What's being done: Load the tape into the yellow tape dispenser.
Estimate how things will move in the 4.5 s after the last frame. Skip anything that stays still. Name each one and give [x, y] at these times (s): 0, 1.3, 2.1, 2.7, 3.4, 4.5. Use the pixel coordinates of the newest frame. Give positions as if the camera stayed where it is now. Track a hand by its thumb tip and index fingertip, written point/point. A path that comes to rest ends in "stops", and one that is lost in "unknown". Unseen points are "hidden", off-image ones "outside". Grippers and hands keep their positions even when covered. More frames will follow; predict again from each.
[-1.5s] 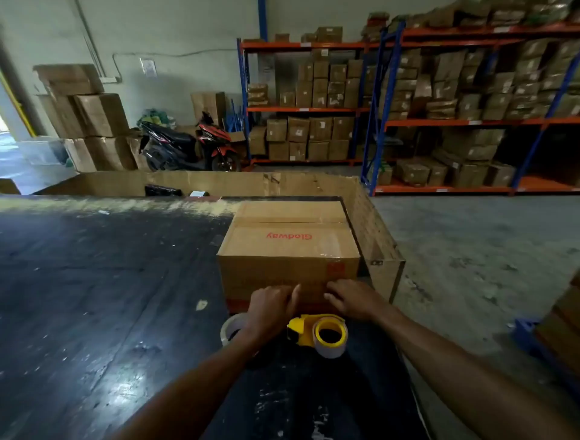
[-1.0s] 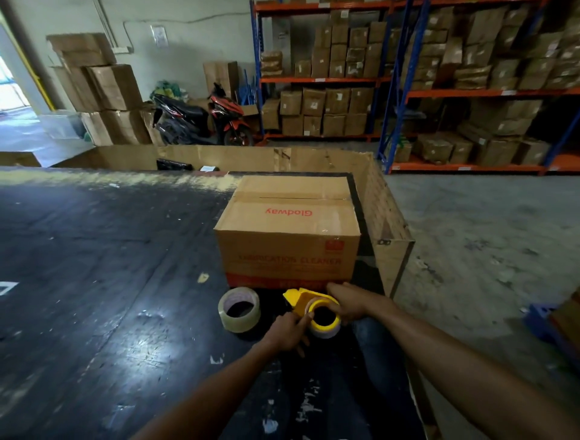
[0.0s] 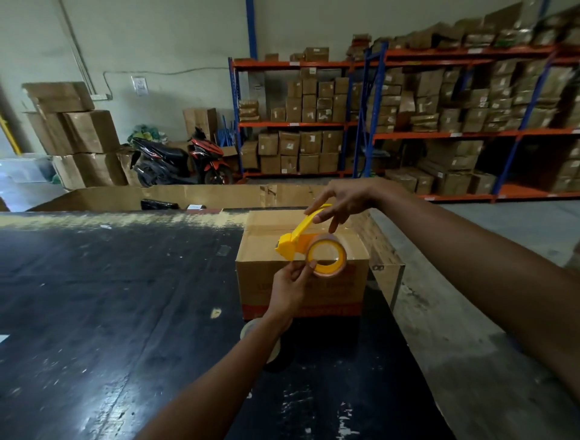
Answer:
yellow tape dispenser: [314, 245] [325, 216] [301, 229] [282, 237] [273, 229] [276, 211]
nearly empty white tape roll: [326, 256] [339, 331] stops
full clear tape roll: [259, 340] [259, 340] [267, 343] [261, 342] [284, 259] [288, 226]
left hand: [313, 263]/[317, 261] [330, 321]/[318, 340] [290, 317]/[279, 313] [274, 354]/[253, 322] [304, 280]/[261, 241] [320, 235]/[261, 208]
right hand: [316, 221]/[305, 213] [324, 191]/[316, 186] [299, 206]/[294, 200] [282, 213]/[278, 206] [279, 203]/[276, 200] [288, 219]/[285, 199]

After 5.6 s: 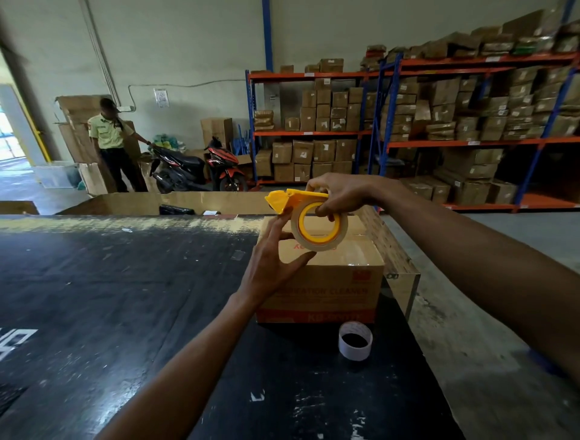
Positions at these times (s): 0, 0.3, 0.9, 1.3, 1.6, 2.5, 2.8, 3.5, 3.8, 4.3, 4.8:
yellow tape dispenser: [306, 210] [301, 208] [299, 195] [309, 188] [304, 193] [323, 193] [323, 194] [335, 204] [341, 202] [348, 197] [361, 197]
full clear tape roll: [319, 223] [313, 220] [309, 210] [322, 201] [318, 205] [337, 205] [336, 206] [349, 216] [355, 211] [366, 210] [378, 214]
left hand: [313, 253]/[291, 208] [318, 247]/[284, 209] [330, 230]/[282, 206] [316, 234]/[289, 194] [318, 234]/[290, 184] [304, 219]/[304, 208] [307, 213]/[302, 202] [292, 209]/[293, 206] [301, 208]/[305, 205] [314, 205]/[317, 209] [334, 206]/[334, 212]
right hand: [313, 212]/[304, 194] [309, 210]/[300, 194] [309, 201]/[306, 190] [317, 190]/[310, 182] [310, 193]/[306, 184] [328, 195]/[326, 187] [328, 195]/[325, 187] [341, 206]/[328, 196] [344, 200]/[327, 181] [355, 200]/[335, 173] [362, 201]/[349, 166]

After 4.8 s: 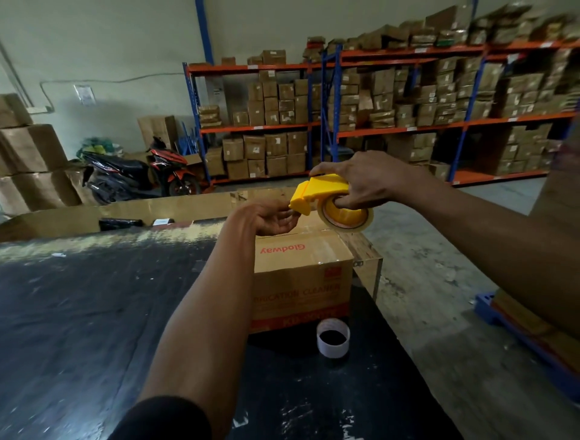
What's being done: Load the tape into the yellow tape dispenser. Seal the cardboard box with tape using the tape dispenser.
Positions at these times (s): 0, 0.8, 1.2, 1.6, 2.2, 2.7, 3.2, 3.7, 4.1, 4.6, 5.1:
yellow tape dispenser: [326, 194] [328, 234] [317, 234] [313, 232] [311, 235] [311, 234] [312, 236] [315, 240] [320, 249] [325, 260] [329, 269]
full clear tape roll: [345, 210] [343, 258] [331, 249] [327, 243] [325, 243] [326, 242] [326, 243] [329, 246] [337, 257] [343, 270] [349, 288]
left hand: [298, 205]/[300, 212] [308, 211]/[312, 214] [302, 220]/[306, 224] [302, 222]/[305, 224] [302, 210]/[300, 217] [303, 226]/[302, 228] [302, 231]/[304, 233] [306, 245]/[307, 227] [313, 242]/[311, 227] [319, 248]/[318, 231] [327, 251]/[318, 232]
right hand: [328, 199]/[311, 163] [321, 231]/[334, 222] [309, 230]/[325, 226] [307, 226]/[323, 224] [306, 226]/[321, 220] [306, 225]/[322, 219] [306, 226]/[322, 220] [306, 232]/[326, 226] [314, 239]/[330, 229] [321, 249]/[337, 239] [321, 263]/[341, 259]

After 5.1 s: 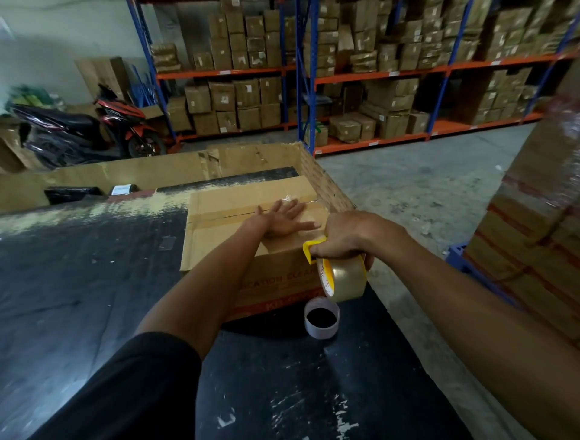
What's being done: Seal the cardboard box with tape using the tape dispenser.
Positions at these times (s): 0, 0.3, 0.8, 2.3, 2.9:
yellow tape dispenser: [319, 255] [321, 256] [323, 263] [239, 344] [237, 340]
full clear tape roll: [343, 277] [344, 280] [345, 283] [257, 351] [254, 347]
left hand: [314, 227]/[301, 203] [316, 233]/[303, 203] [318, 234]/[303, 202] [221, 236]/[213, 221] [221, 238]/[214, 222]
right hand: [309, 249]/[332, 241] [311, 251]/[338, 246] [317, 252]/[342, 252] [245, 333]/[238, 324] [238, 329]/[236, 321]

